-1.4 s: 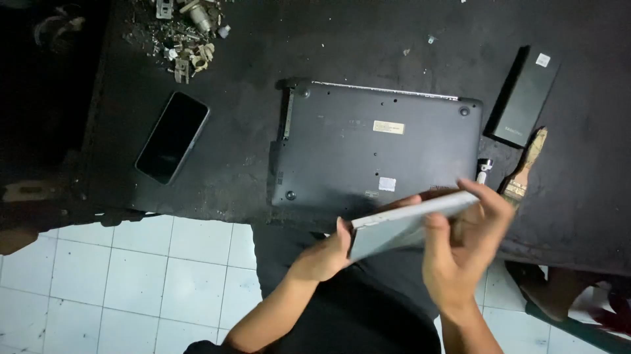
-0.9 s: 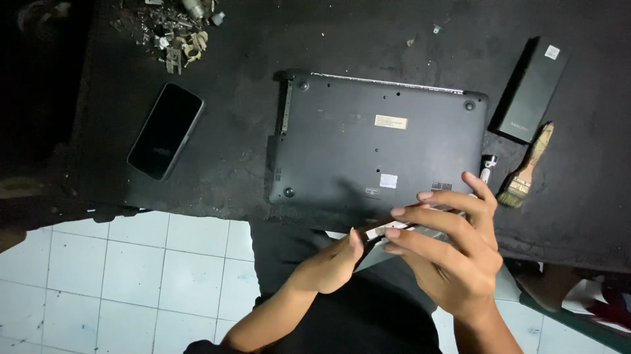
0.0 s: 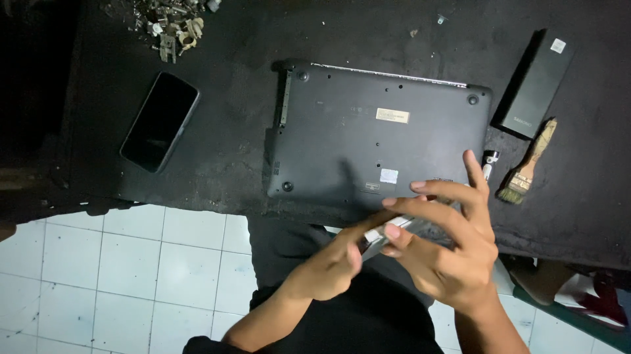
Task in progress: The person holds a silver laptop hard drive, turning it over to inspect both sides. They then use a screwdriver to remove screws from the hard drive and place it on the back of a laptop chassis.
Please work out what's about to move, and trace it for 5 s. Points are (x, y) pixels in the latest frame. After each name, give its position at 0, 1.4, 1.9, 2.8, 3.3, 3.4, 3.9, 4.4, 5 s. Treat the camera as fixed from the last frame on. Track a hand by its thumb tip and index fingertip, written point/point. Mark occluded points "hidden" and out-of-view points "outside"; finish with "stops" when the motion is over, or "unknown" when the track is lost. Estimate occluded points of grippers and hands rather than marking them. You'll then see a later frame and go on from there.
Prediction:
silver laptop drive: (396, 234) (410, 220) (423, 235) (419, 248) (425, 250) (427, 249) (430, 260) (431, 252) (406, 236)
left hand: (354, 245)/(414, 213) (383, 242)/(409, 211) (381, 245)/(400, 221) (381, 250)/(394, 241) (385, 261)/(398, 240) (391, 260)/(395, 241) (383, 262)/(404, 248) (404, 269)/(411, 236) (386, 241)/(376, 220)
right hand: (387, 240)/(389, 231) (421, 226)/(457, 211) (452, 236)/(456, 224) (453, 251)/(455, 240) (463, 253)/(458, 240) (461, 255)/(460, 244) (447, 266)/(468, 256) (452, 259)/(466, 249) (426, 249)/(448, 240)

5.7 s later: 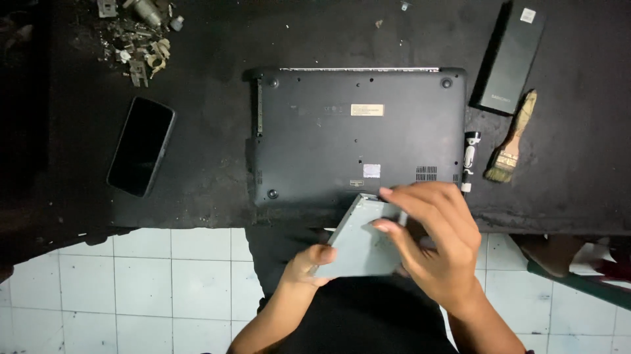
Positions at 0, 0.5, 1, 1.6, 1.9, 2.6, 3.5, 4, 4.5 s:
silver laptop drive: (366, 239) (361, 238) (357, 231) (372, 213) (377, 227) (370, 265) (401, 218) (362, 203) (368, 213)
left hand: (316, 250)/(322, 265) (336, 258)/(376, 208) (330, 255)/(370, 211) (350, 225)/(351, 211) (355, 240)/(348, 222) (353, 258)/(359, 250) (348, 228)/(360, 210) (319, 193)/(329, 177) (328, 188)/(341, 176)
right hand: (375, 223)/(388, 198) (372, 217)/(391, 199) (374, 209)/(384, 189) (386, 208)/(427, 172) (415, 224)/(421, 210) (397, 264)/(415, 257) (449, 215)/(435, 201) (425, 210)/(419, 202) (455, 198)/(464, 98)

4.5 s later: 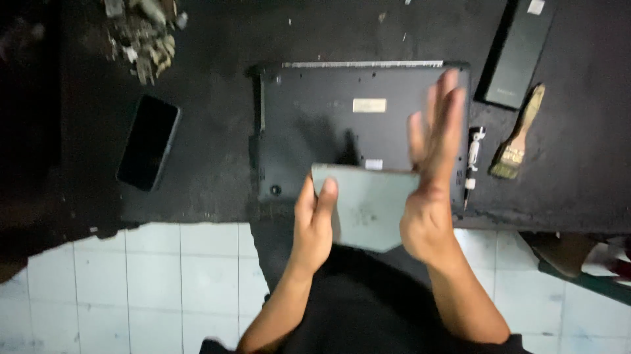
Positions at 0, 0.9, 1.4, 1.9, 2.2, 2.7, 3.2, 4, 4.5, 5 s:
silver laptop drive: (366, 207) (360, 210) (336, 209) (349, 204) (343, 232) (333, 209) (360, 217) (362, 192) (359, 187) (326, 192)
left hand: (328, 183)/(342, 172) (349, 202)/(328, 148) (328, 194)/(313, 148) (317, 204)/(290, 154) (344, 236)/(334, 221) (313, 207)/(310, 195) (336, 211)/(342, 202) (353, 207)/(352, 184) (348, 196)/(345, 186) (305, 188)/(310, 180)
right hand: (449, 192)/(462, 92) (369, 229)/(378, 216) (338, 224)/(350, 213) (365, 214)/(365, 205) (371, 242)/(368, 226) (390, 214)/(380, 209) (387, 216)/(389, 208) (410, 181)/(395, 182) (408, 193)/(399, 203) (587, 167)/(623, 182)

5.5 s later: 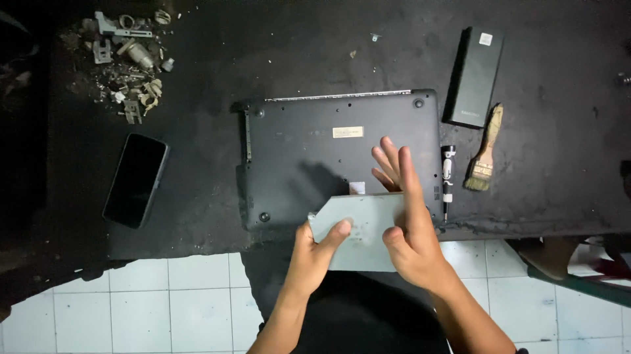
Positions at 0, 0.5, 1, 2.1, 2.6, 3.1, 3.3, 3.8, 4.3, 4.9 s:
silver laptop drive: (361, 233) (355, 220) (365, 220) (351, 223) (357, 228) (379, 213) (373, 222) (367, 233) (376, 238) (380, 233)
left hand: (348, 226)/(352, 220) (333, 216)/(336, 207) (328, 219)/(341, 202) (357, 251)/(345, 170) (359, 237)/(350, 172) (332, 220)/(343, 203) (361, 238)/(364, 216) (361, 243)/(356, 232) (366, 250)/(365, 245) (351, 240)/(351, 224)
right hand: (395, 233)/(405, 151) (386, 215)/(405, 232) (398, 216)/(400, 224) (356, 270)/(357, 186) (362, 258)/(363, 182) (361, 226)/(429, 201) (387, 226)/(391, 210) (406, 246)/(392, 220) (414, 259)/(395, 239) (406, 230)/(401, 224)

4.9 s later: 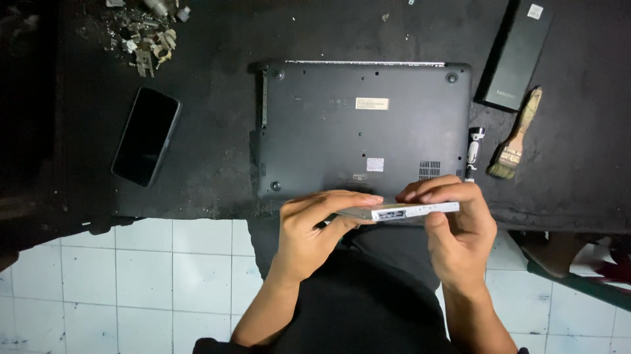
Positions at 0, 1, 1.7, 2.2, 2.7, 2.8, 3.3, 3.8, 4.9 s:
silver laptop drive: (403, 211) (393, 225) (384, 232) (379, 236) (384, 244) (384, 243) (374, 218) (380, 244) (398, 229)
left hand: (374, 215)/(374, 199) (359, 208)/(368, 200) (336, 206)/(391, 210) (334, 205)/(397, 181) (343, 213)/(415, 200) (339, 209)/(412, 200) (329, 179)/(358, 166) (336, 198)/(364, 195) (379, 210)/(369, 178)
right hand: (432, 210)/(425, 204) (468, 195)/(501, 119) (444, 172)/(447, 136) (439, 192)/(432, 144) (497, 198)/(488, 118) (464, 193)/(452, 123) (471, 188)/(469, 121) (456, 189)/(497, 126) (461, 214)/(458, 194)

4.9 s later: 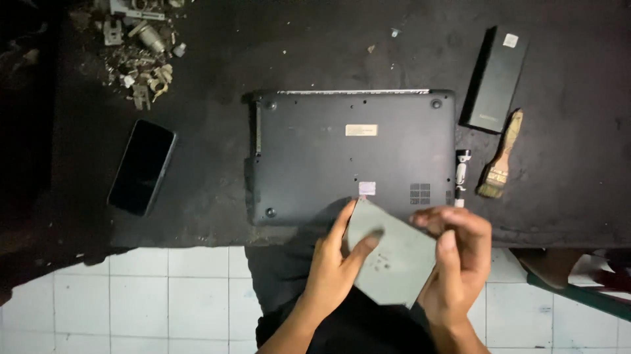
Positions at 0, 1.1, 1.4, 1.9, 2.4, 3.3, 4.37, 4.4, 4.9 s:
silver laptop drive: (390, 254) (339, 172) (376, 211) (371, 215) (350, 211) (352, 177) stops
black and white screwdriver: (460, 180) (460, 180) (460, 180) (460, 180) (460, 180) (471, 182) (377, 260) (376, 257) (391, 252)
left hand: (372, 235)/(362, 202) (322, 162)/(303, 129) (352, 201)/(334, 161) (343, 201)/(329, 176) (318, 192)/(301, 170) (327, 186)/(309, 151) (370, 270)/(375, 254) (369, 269)/(374, 252) (380, 263)/(389, 251)
right hand: (450, 238)/(446, 219) (458, 185)/(474, 160) (426, 215)/(405, 200) (422, 220)/(403, 222) (406, 245)/(380, 215) (466, 207)/(464, 211) (413, 253)/(394, 249) (412, 252)/(395, 248) (423, 238)/(422, 241)

